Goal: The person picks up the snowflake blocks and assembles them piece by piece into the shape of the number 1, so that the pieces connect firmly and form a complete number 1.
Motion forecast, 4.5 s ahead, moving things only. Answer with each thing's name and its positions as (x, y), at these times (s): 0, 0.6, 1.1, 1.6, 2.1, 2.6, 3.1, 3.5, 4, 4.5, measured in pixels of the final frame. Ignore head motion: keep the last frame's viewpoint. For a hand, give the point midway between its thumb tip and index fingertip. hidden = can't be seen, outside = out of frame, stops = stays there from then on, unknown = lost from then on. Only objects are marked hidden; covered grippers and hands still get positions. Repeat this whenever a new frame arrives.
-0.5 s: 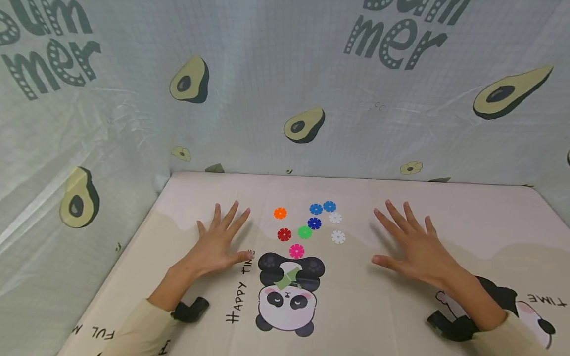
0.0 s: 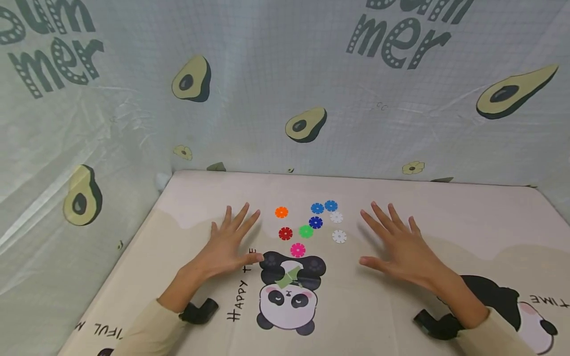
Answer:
pink snowflake block: (297, 250) (297, 250) (297, 250) (297, 250) (297, 251) (296, 252) (296, 247) (302, 252) (304, 256) (306, 258)
white snowflake block: (339, 236) (339, 236) (339, 236) (339, 236) (339, 236) (339, 237) (333, 240) (322, 251) (320, 255) (318, 259)
left hand: (257, 234) (273, 236) (284, 242) (297, 249) (298, 250) (297, 253) (298, 249) (302, 253) (304, 257) (306, 261)
right hand: (357, 237) (342, 238) (336, 235) (334, 235) (335, 236) (333, 239) (327, 240) (316, 251) (315, 254) (313, 258)

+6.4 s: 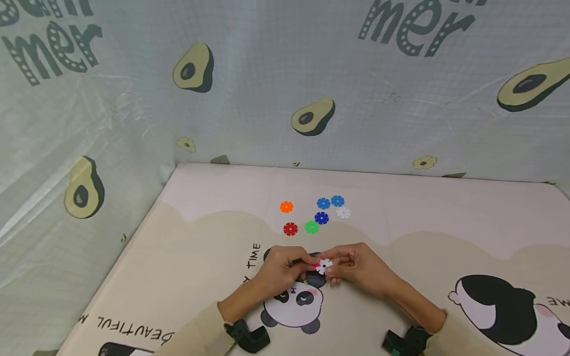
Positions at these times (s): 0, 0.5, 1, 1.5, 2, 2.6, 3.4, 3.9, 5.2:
pink snowflake block: (317, 266) (311, 252) (310, 253) (311, 253) (312, 257) (311, 255) (309, 256) stops
white snowflake block: (324, 266) (322, 254) (320, 251) (321, 253) (322, 257) (320, 254) (319, 252) (320, 256) (320, 259)
white snowflake block: (344, 212) (344, 212) (344, 212) (344, 212) (346, 212) (346, 226) (334, 248) (334, 251) (331, 256)
left hand: (311, 264) (312, 256) (311, 252) (310, 256) (312, 257) (311, 255) (309, 253) (310, 256) (312, 261)
right hand: (317, 264) (325, 248) (342, 218) (341, 211) (343, 213) (341, 224) (330, 247) (329, 250) (325, 256)

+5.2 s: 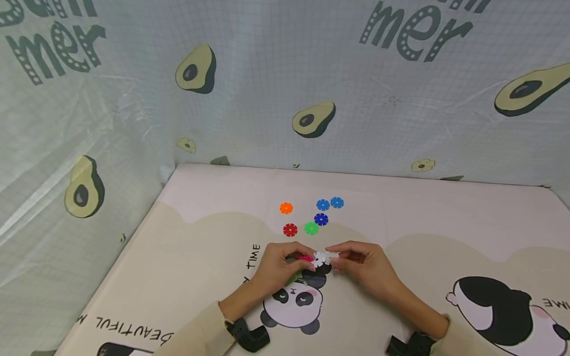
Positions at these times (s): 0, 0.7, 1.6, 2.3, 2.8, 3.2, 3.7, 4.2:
right hand: (325, 257) (325, 262) (325, 255) (326, 252) (331, 227) (320, 218) stops

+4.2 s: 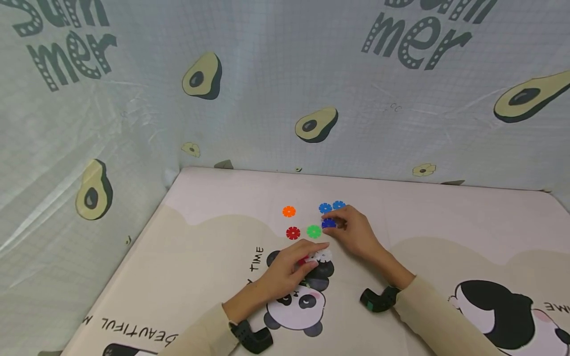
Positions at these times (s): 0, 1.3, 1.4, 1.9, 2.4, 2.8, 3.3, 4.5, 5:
white snowflake block: (313, 258) (311, 255) (311, 255) (313, 261) (316, 266) (316, 264) (313, 260) (303, 265) (300, 267)
white snowflake block: (324, 255) (323, 253) (323, 253) (324, 259) (325, 264) (324, 263) (324, 258) (314, 266) (311, 266)
dark blue snowflake block: (329, 224) (338, 250) (338, 251) (338, 257) (337, 262) (337, 262) (336, 258) (325, 263) (323, 266)
left hand: (319, 255) (318, 254) (318, 255) (320, 261) (322, 264) (322, 264) (321, 260) (320, 263) (320, 267)
right hand: (320, 225) (331, 250) (331, 251) (330, 257) (329, 261) (329, 261) (329, 258) stops

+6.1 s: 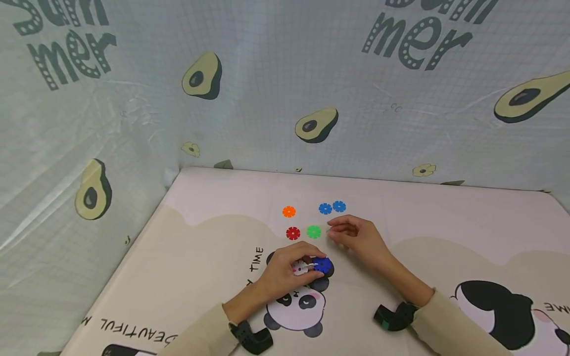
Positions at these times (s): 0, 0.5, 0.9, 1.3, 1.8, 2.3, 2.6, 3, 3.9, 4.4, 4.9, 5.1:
green snowflake block: (313, 231) (313, 231) (313, 231) (313, 231) (318, 230) (332, 239) (336, 248) (338, 259) (336, 262) stops
right hand: (325, 230) (313, 227) (310, 229) (310, 229) (315, 229) (329, 237) (334, 247) (336, 256) (334, 262) (333, 264) stops

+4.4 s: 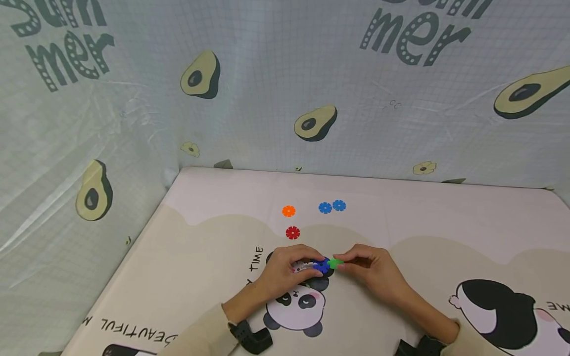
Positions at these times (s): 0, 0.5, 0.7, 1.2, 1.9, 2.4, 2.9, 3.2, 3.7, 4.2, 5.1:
left hand: (320, 267) (320, 267) (320, 268) (320, 267) (319, 269) (320, 270) (320, 266) (320, 264) (321, 265) (323, 267) (325, 277)
right hand: (332, 263) (332, 264) (331, 265) (330, 267) (329, 268) (328, 269) (329, 265) (331, 263) (330, 262) (330, 242) (295, 232)

